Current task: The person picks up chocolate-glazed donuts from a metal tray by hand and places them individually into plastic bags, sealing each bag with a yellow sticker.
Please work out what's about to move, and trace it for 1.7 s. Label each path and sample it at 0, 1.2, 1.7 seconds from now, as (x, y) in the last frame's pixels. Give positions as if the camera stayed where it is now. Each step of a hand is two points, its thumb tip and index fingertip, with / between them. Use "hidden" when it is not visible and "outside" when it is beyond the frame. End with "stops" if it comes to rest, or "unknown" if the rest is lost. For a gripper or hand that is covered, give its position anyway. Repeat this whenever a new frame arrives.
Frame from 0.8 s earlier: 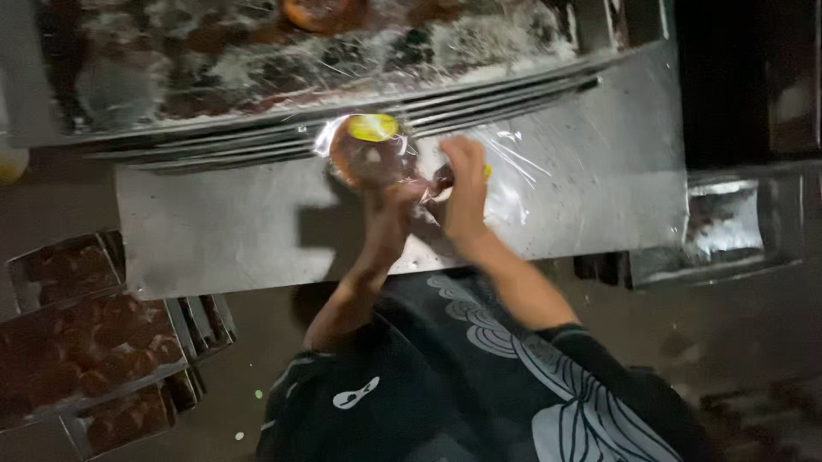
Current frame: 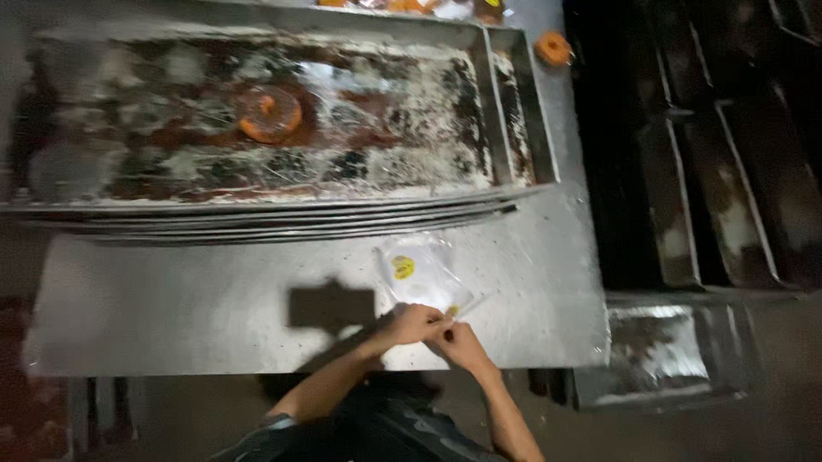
chocolate-glazed donut: (270, 114) (248, 148) (217, 246)
clear plastic bag with yellow sticker: (452, 311) outside (125, 241)
left hand: (443, 318)/(438, 320) outside (164, 278)/(187, 225)
right hand: (432, 338)/(436, 339) (191, 164)/(203, 138) (205, 297)/(195, 245)

